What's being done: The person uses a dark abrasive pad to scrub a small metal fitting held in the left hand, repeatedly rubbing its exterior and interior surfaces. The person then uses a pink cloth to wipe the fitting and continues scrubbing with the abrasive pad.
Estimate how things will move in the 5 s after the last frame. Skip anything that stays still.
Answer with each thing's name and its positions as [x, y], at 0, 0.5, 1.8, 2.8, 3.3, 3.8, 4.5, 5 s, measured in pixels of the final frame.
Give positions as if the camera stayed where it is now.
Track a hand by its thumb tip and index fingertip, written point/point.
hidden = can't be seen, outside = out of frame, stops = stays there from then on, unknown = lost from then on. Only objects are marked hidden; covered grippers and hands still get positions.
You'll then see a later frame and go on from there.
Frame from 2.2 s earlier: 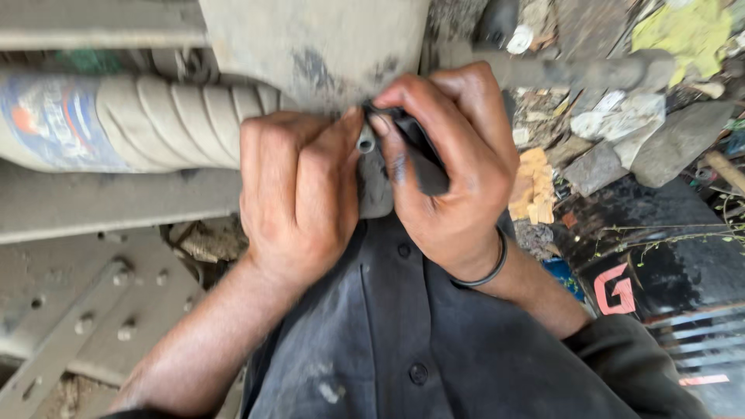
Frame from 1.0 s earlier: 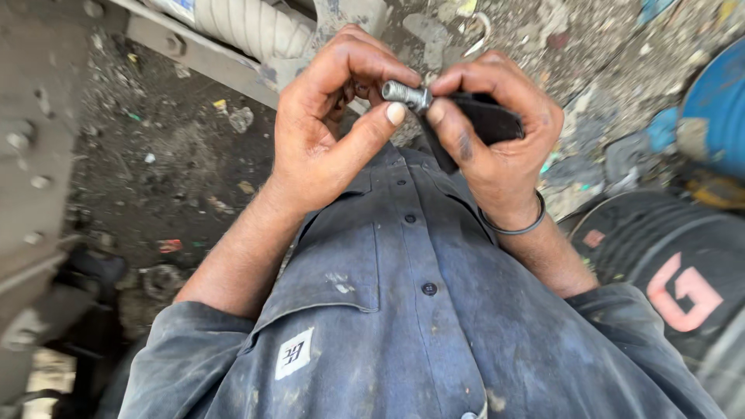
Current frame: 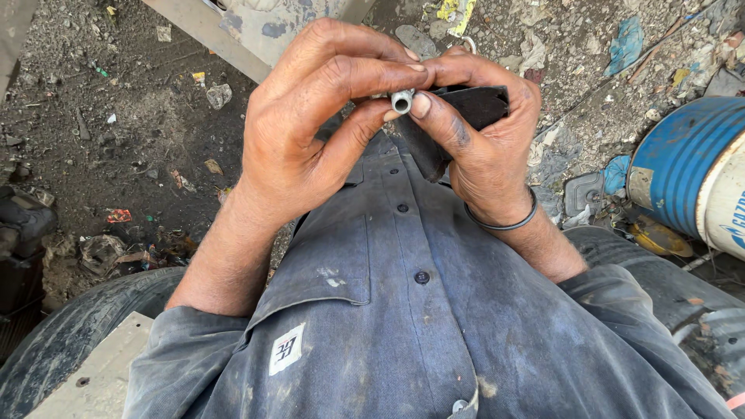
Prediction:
small threaded metal fitting: [402, 102] [411, 106] [372, 82] [334, 89] [244, 9] outside outside outside
dark abrasive pad: [463, 116] [459, 107] [436, 100] [400, 85] [325, 14] outside outside outside
left hand: [391, 103]/[401, 79] [402, 102]/[411, 81] [376, 88]/[365, 64] [332, 86]/[315, 57] [228, 11]/outside outside outside outside
right hand: [414, 102]/[420, 91] [423, 103]/[422, 74] [390, 87]/[393, 84] [351, 77]/[352, 73] [271, 5]/[278, 4] outside outside outside

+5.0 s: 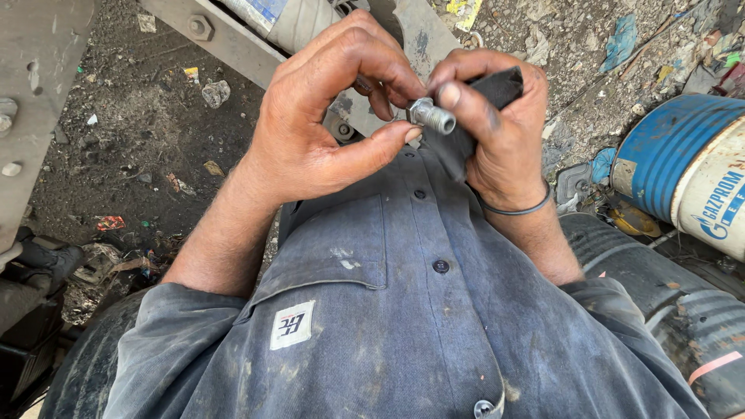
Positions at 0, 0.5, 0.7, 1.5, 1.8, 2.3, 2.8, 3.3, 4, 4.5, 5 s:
small threaded metal fitting: [432, 116] [402, 95] [400, 105] [368, 222] [372, 247] [368, 243] [370, 250] [383, 231] [329, 273] [262, 307] [224, 304]
dark abrasive pad: [468, 126] [432, 75] [425, 75] [414, 76] [418, 68] [414, 74] stops
left hand: [408, 124]/[404, 91] [392, 117]/[371, 89] [394, 126]/[365, 102] [372, 241]/[335, 228] [376, 264]/[341, 254] [372, 267]/[341, 257] [368, 247]/[360, 233] [373, 230]/[383, 221] [315, 283]/[324, 260] [254, 328]/[249, 315] [216, 325]/[202, 320]
right hand: [447, 89]/[442, 88] [436, 83]/[424, 49] [422, 85]/[419, 48] [394, 75]/[400, 23] [399, 70]/[417, 11] [461, 35]/[472, 4] [377, 256]/[364, 250] [382, 243]/[370, 234] [335, 276]/[324, 264] [278, 306]/[271, 284] [244, 309]/[240, 275]

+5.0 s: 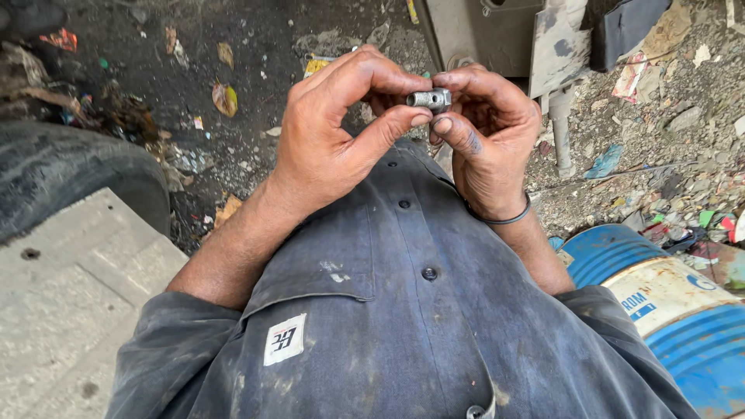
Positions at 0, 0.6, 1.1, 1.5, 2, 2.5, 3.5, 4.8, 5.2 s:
small threaded metal fitting: [430, 100] [429, 95] [436, 112] [423, 108] [429, 108] [506, 88] [563, 77] hidden hidden
dark abrasive pad: [626, 28] [626, 28] [626, 28] [626, 28] [626, 28] [634, 38] [650, 57] [634, 67] [637, 40]
left hand: [419, 114]/[410, 98] [426, 110]/[403, 91] [420, 113]/[422, 96] [417, 101]/[413, 89] [426, 85]/[427, 77] [516, 68]/[511, 65] [555, 67]/[567, 68] [633, 63]/[628, 53] [632, 8]/[628, 6]
right hand: [435, 123]/[445, 87] [445, 118]/[441, 84] [461, 120]/[441, 92] [422, 130]/[444, 89] [418, 124]/[453, 98] [508, 110]/[525, 101] [680, 45]/[685, 34] [641, 69]/[651, 62] [651, 35]/[667, 27]

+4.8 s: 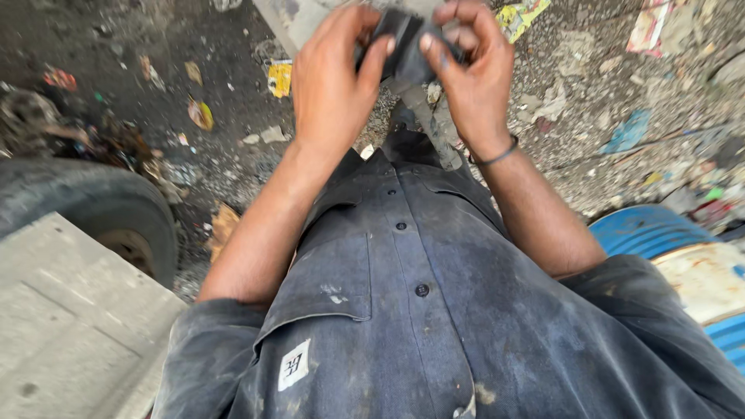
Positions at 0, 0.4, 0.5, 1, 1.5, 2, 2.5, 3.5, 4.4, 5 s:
small threaded metal fitting: hidden hidden hidden hidden hidden hidden [375, 81] [574, 154] [641, 176] [631, 179]
dark abrasive pad: [407, 44] [431, 5] [428, 4] outside outside outside [421, 13] hidden hidden hidden
left hand: [385, 43]/[371, 32] outside outside outside outside outside [358, 28]/[397, 51] [560, 189]/[549, 187] [644, 221]/[623, 223] [651, 225]/[622, 231]
right hand: [428, 44]/[442, 32] outside [436, 0]/outside outside outside outside [388, 125]/[388, 101] [588, 152]/[563, 120] [647, 164]/[625, 144] [639, 163]/[620, 139]

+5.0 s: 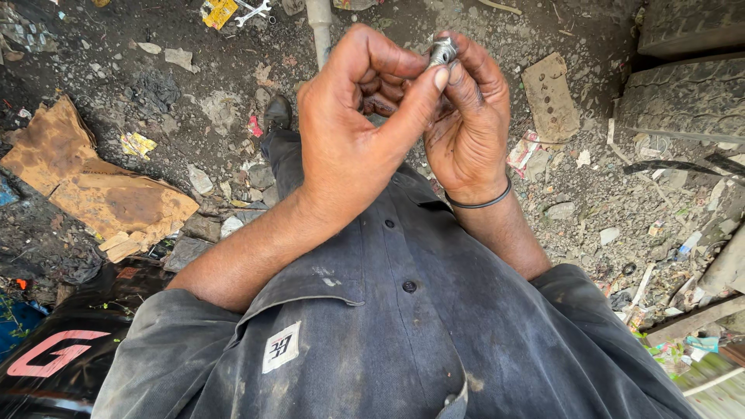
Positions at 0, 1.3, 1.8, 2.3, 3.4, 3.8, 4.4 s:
small threaded metal fitting: [441, 54] hidden hidden hidden hidden hidden outside

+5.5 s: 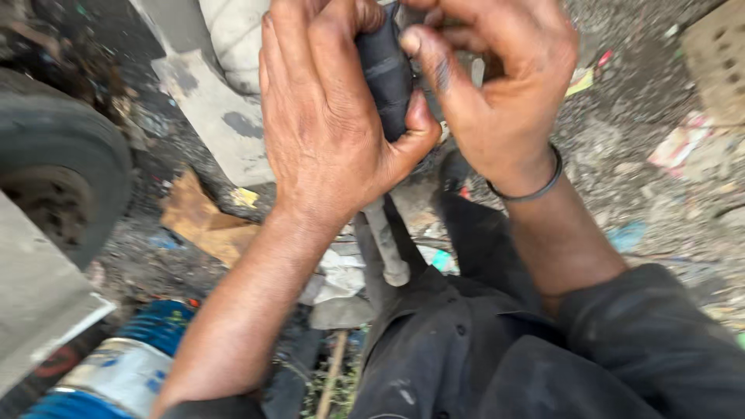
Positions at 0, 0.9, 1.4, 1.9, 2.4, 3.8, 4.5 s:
dark abrasive pad: [385, 70] [389, 71] [386, 75] [385, 88] [359, 91] [365, 85] [375, 83]
left hand: [403, 103]/[354, 22] [403, 110]/[364, 29] [402, 115]/[354, 22] [404, 131]/[385, 49] [407, 143]/[377, 69] [394, 139]/[378, 85] [389, 133]/[378, 73]
right hand: [412, 46]/[424, 22] [422, 55]/[434, 45] [416, 42]/[424, 23] [419, 54]/[430, 24] [405, 62]/[400, 22] [419, 59]/[416, 26] [411, 41]/[414, 11]

